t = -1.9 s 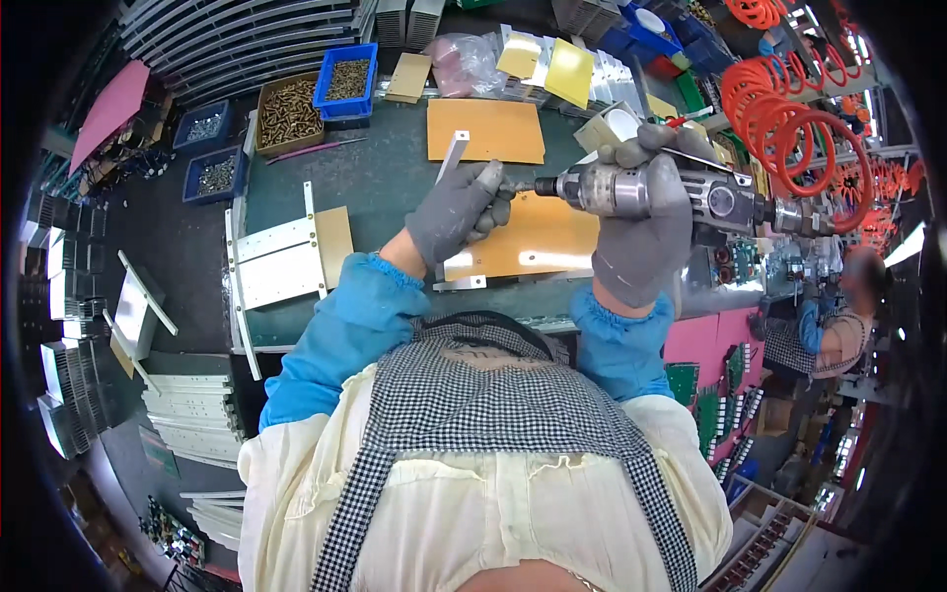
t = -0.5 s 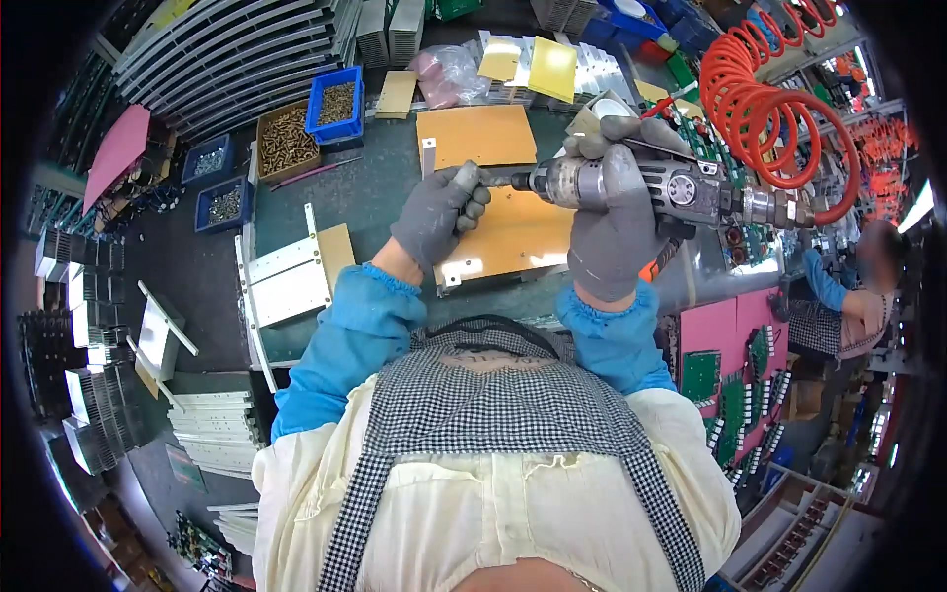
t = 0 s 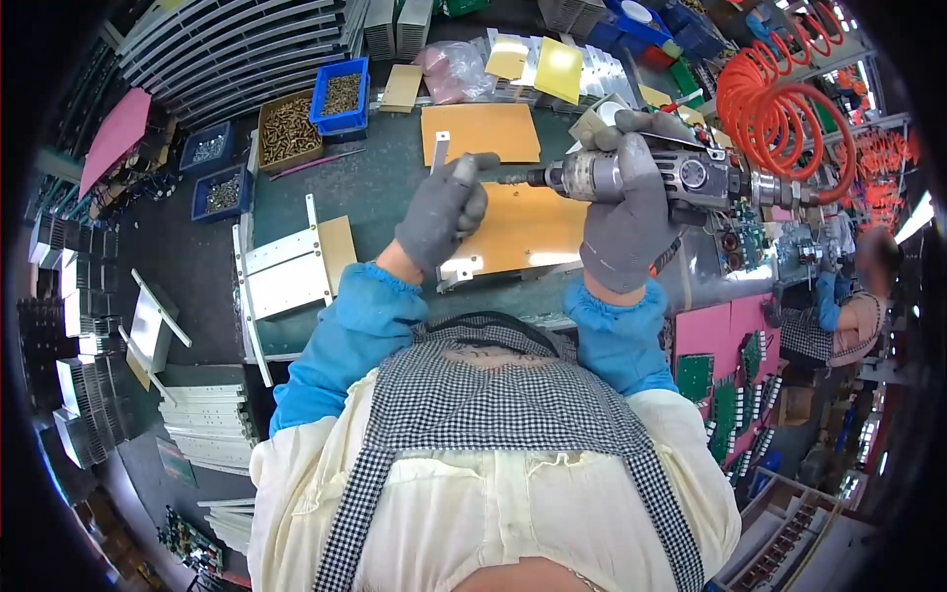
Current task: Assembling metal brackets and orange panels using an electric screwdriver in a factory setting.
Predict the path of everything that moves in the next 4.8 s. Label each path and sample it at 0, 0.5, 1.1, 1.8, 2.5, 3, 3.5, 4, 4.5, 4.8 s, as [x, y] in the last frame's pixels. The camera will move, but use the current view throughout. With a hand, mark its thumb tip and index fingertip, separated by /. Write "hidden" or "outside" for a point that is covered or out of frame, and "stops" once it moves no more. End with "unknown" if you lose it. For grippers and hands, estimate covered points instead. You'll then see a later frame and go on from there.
silver pneumatic screwdriver: [656, 178] [572, 139] [532, 106] [559, 96] [667, 273] [607, 261] [588, 273] [598, 268] stops
small brass screw: [505, 181] [476, 196] [476, 193] hidden hidden hidden hidden hidden hidden hidden
left hand: [469, 160]/[496, 176] [418, 157]/[473, 156] [421, 158]/[443, 176] [419, 163]/[423, 178] [430, 162]/[463, 155] [430, 160]/[463, 152] [429, 167]/[460, 153] [420, 172]/[454, 161] [427, 180]/[462, 169] [427, 183]/[460, 175]
right hand: [631, 142]/[653, 113] [507, 128]/[527, 110] [457, 117]/[481, 92] [468, 100]/[496, 60] [636, 258]/[668, 248] [583, 257]/[607, 255] [575, 251]/[592, 257] [600, 162]/[614, 152] [598, 156]/[608, 151] [626, 143]/[637, 137]

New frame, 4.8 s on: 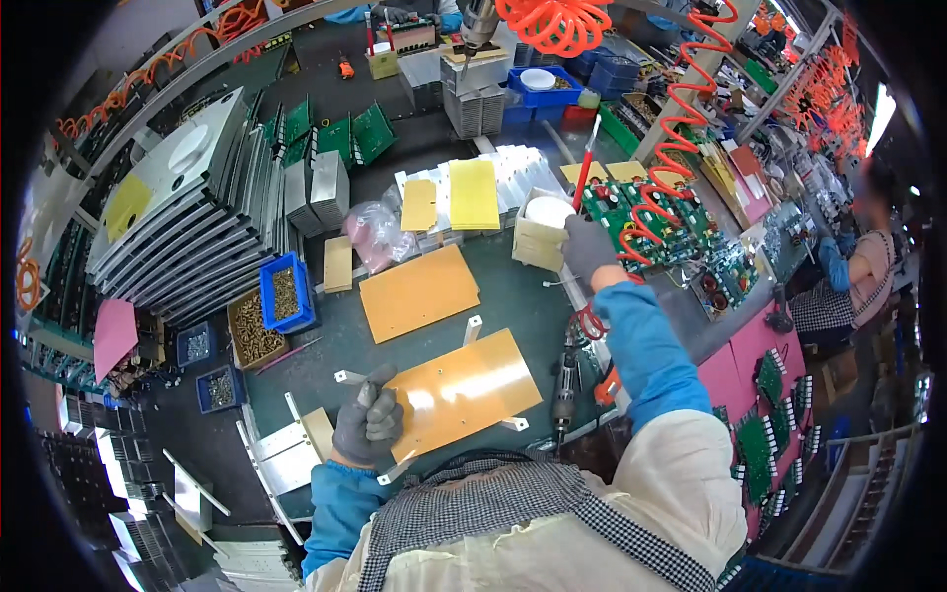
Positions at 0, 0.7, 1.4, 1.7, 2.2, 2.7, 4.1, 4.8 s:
metal bracket assembly with orange panel: [456, 395] [456, 395] [456, 395] [452, 394] [458, 403] [450, 394] [442, 386] [437, 390]
cardboard box with white tub and red brush: [545, 229] [521, 149] stops
left hand: [364, 387]/[391, 369] [361, 394]/[388, 377] [345, 404]/[368, 380] [350, 411]/[366, 414] [391, 409]/[406, 420] [380, 373]/[405, 381] [346, 396]/[355, 374] [331, 383]/[344, 372]
right hand: [563, 243]/[572, 232] [547, 144]/[543, 138] [517, 294]/[516, 295] [503, 346]/[496, 360] [483, 358]/[476, 370] [482, 343]/[465, 343] [532, 316]/[533, 281] [495, 264]/[485, 253]

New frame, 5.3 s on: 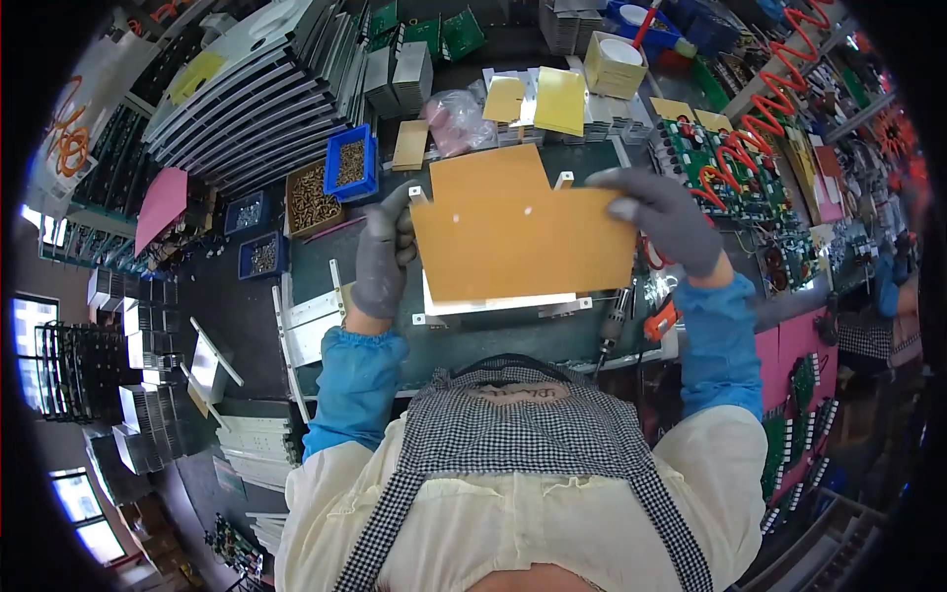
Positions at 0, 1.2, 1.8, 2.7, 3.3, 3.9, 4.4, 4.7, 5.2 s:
metal bracket assembly with orange panel: [499, 299] [490, 278] [427, 288] [427, 275] [406, 275] [413, 268] [418, 267] [411, 268] [421, 267]
orange panel: [524, 244] [466, 254] [403, 262] [382, 265] [372, 250] [380, 238] [388, 234] stops
left hand: [367, 203]/[418, 189] [418, 235]/[409, 220] [346, 286]/[346, 280] [334, 290]/[327, 283] [319, 278]/[313, 272] [326, 267]/[315, 263] [327, 266]/[325, 265] [322, 265]/[319, 261] [329, 264]/[318, 259]
right hand: [624, 201]/[604, 171] [505, 312]/[516, 286] [466, 301]/[466, 274] [474, 199]/[458, 230] [513, 192]/[483, 212] [512, 285]/[502, 278] [523, 316]/[514, 306] [529, 317]/[518, 306] [539, 313]/[529, 303]

